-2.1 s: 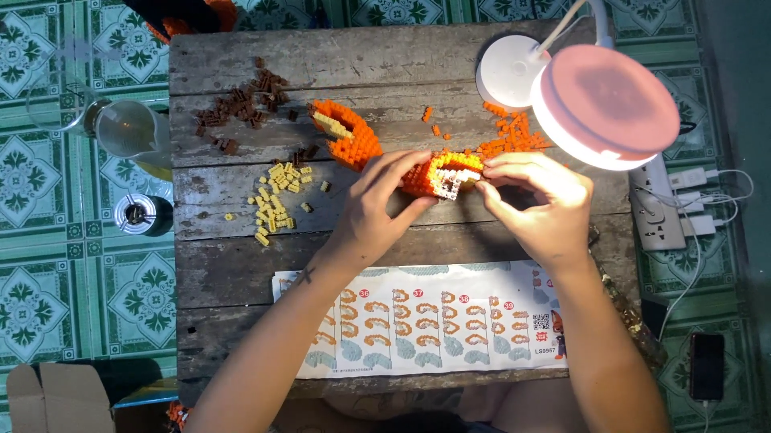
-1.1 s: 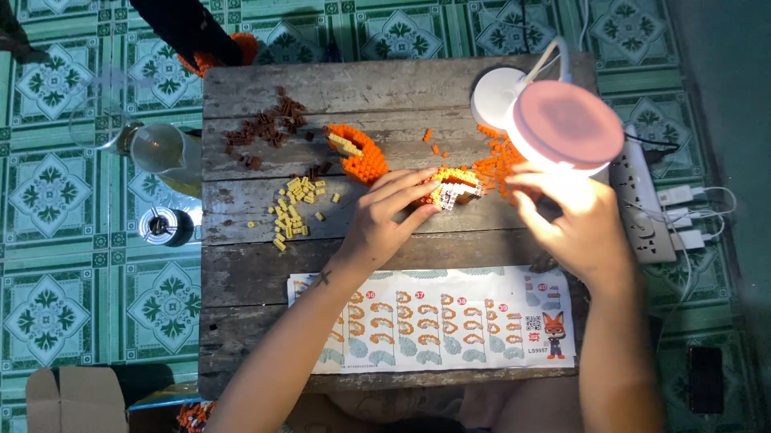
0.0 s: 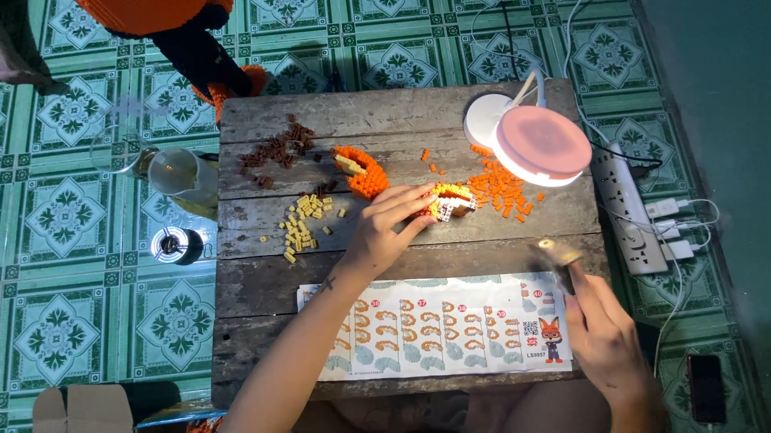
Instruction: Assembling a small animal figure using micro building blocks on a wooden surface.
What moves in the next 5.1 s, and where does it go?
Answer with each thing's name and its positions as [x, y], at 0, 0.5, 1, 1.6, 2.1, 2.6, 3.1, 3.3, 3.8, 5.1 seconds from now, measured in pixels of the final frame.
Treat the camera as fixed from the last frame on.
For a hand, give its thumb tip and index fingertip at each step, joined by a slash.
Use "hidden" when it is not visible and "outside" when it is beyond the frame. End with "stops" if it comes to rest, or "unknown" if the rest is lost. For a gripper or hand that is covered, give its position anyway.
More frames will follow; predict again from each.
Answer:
small hammer with patterned handle: [566, 274] [494, 219] [484, 218] [483, 209] [459, 205] [448, 208] [458, 223] [454, 227] [458, 231] [484, 216]
right hand: [570, 304]/[570, 258] [506, 253]/[504, 201] [497, 251]/[495, 203] [503, 252]/[496, 201] [493, 248]/[466, 202] [484, 250]/[462, 202] [487, 272]/[474, 225] [484, 278]/[466, 228] [486, 286]/[474, 235] [506, 260]/[500, 213]

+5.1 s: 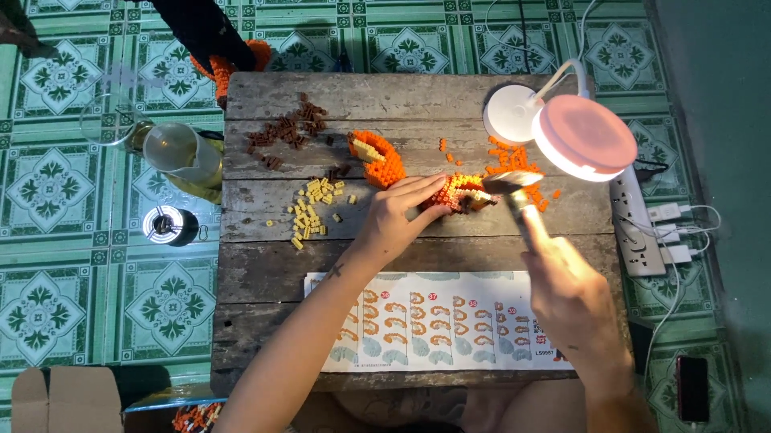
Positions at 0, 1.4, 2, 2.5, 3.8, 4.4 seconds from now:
small hammer with patterned handle: [522, 210] [536, 215] [531, 210] [530, 203] [525, 207] [503, 211]
right hand: [527, 257]/[526, 208] [539, 263]/[546, 214] [531, 256]/[535, 208] [533, 251]/[534, 197] [535, 258]/[532, 206] [515, 260]/[510, 205]

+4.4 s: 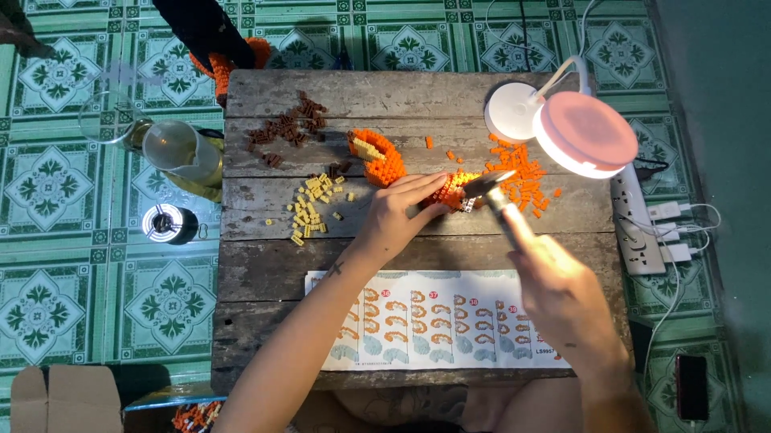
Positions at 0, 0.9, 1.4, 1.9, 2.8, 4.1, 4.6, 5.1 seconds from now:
orange block fox-ear assembly with base: [384, 166] [390, 165] [396, 163] [396, 165] [416, 185] [403, 176] [401, 177] [410, 187]
orange and cream block ear section: [458, 191] [468, 191] [472, 191] [471, 192] [469, 188] [474, 199] stops
small hammer with patterned handle: [504, 210] [559, 242] [569, 272] [582, 269] [590, 280] stops
left hand: [445, 210]/[447, 176] [452, 211]/[452, 176] [453, 210]/[454, 173] [453, 212]/[452, 174] [427, 191]/[433, 168] [440, 216]/[457, 178] [443, 213]/[455, 176] [394, 170]/[375, 134]
right hand: [515, 260]/[511, 204] [563, 285]/[573, 241] [579, 307]/[585, 273] [582, 294]/[588, 264] [493, 185]/[492, 159] [503, 200]/[490, 164] [500, 201]/[495, 166] [492, 212]/[491, 161]

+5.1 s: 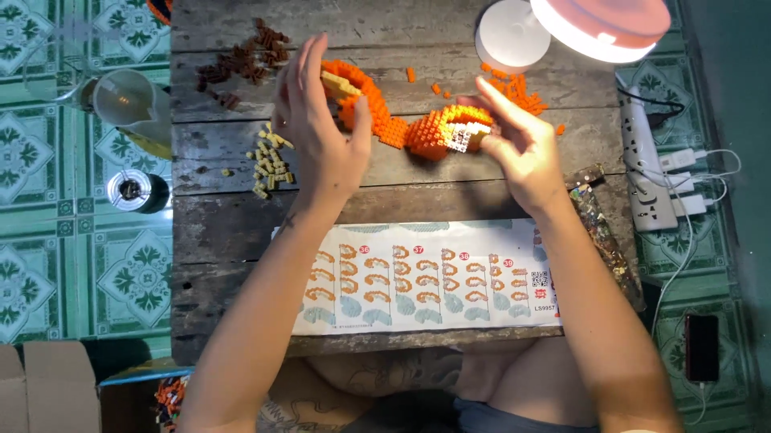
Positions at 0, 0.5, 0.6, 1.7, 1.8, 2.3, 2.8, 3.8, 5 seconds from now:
orange block fox-ear assembly with base: [379, 120] [404, 129] [408, 136] [368, 76] [365, 74] [368, 83] [347, 79] [385, 91] [402, 102]
orange and cream block ear section: [453, 131] [483, 117] [491, 115] [412, 13] [409, 10] [406, 12] [410, 23] [462, 126] [463, 153]
left hand: [359, 101]/[325, 44] [396, 147]/[368, 67] [398, 164]/[381, 94] [374, 100]/[316, 60] [372, 100]/[311, 60] [381, 115]/[331, 67] [350, 89]/[288, 37] [420, 109]/[388, 45] [430, 125]/[414, 114]
right hand: [481, 148]/[478, 80] [501, 121]/[512, 74] [511, 110]/[526, 63] [568, 89]/[569, 56] [562, 88]/[557, 59] [521, 100]/[502, 84] [515, 106]/[518, 65] [450, 159]/[487, 86] [428, 165]/[438, 128]

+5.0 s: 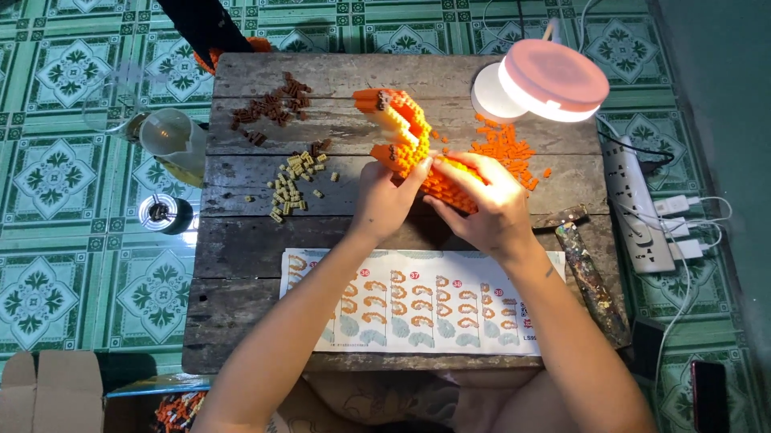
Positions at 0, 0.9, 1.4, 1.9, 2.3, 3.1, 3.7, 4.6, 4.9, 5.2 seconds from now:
orange block fox-ear assembly with base: [407, 142] [377, 130] [369, 136] [384, 145] [404, 154] [407, 157] [412, 161] [406, 117] [436, 114] [456, 131]
orange and cream block ear section: [455, 183] [523, 159] [467, 201] [460, 203] stops
left hand: [431, 161]/[418, 153] [412, 145]/[419, 138] [410, 144]/[409, 126] [434, 168]/[435, 142] [446, 183]/[443, 154] [454, 187]/[446, 161] [458, 193]/[452, 171] [412, 171]/[421, 165] [412, 163]/[413, 130] [419, 169]/[416, 123]
right hand: [427, 194]/[435, 162] [521, 156]/[525, 126] [453, 219]/[452, 187] [493, 163]/[495, 150] [470, 178]/[466, 166] [472, 179]/[467, 170] [469, 183]/[467, 174] [418, 152]/[451, 57] [415, 159]/[455, 56] [421, 171]/[466, 100]

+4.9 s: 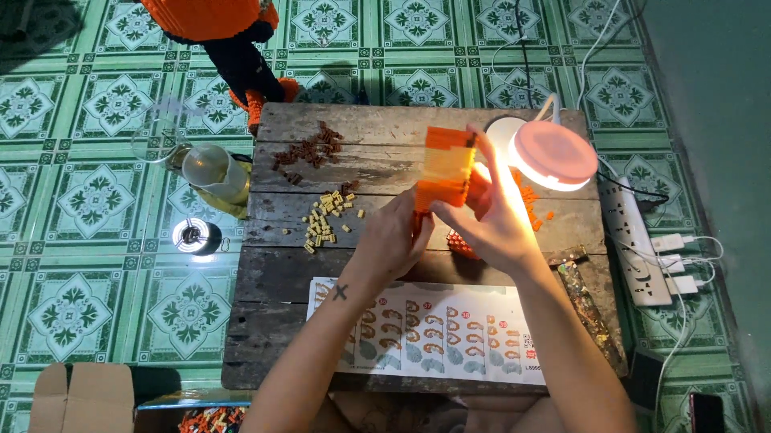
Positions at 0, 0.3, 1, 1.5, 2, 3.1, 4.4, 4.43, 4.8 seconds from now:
orange block fox-ear assembly with base: [448, 171] [465, 182] [477, 190] [477, 192] [477, 194] [454, 222] [447, 228] stops
left hand: [426, 210]/[427, 181] [432, 213]/[430, 175] [434, 217]/[446, 181] [438, 215]/[448, 185] [440, 213]/[448, 179] [442, 202]/[448, 181] [447, 222]/[448, 198] stops
right hand: [430, 211]/[466, 127] [434, 217]/[474, 155] [442, 226]/[469, 172] [447, 231]/[470, 175] [445, 230]/[473, 176] [455, 272]/[466, 206] [449, 266]/[460, 196] [442, 266]/[457, 197] [429, 262]/[453, 197]

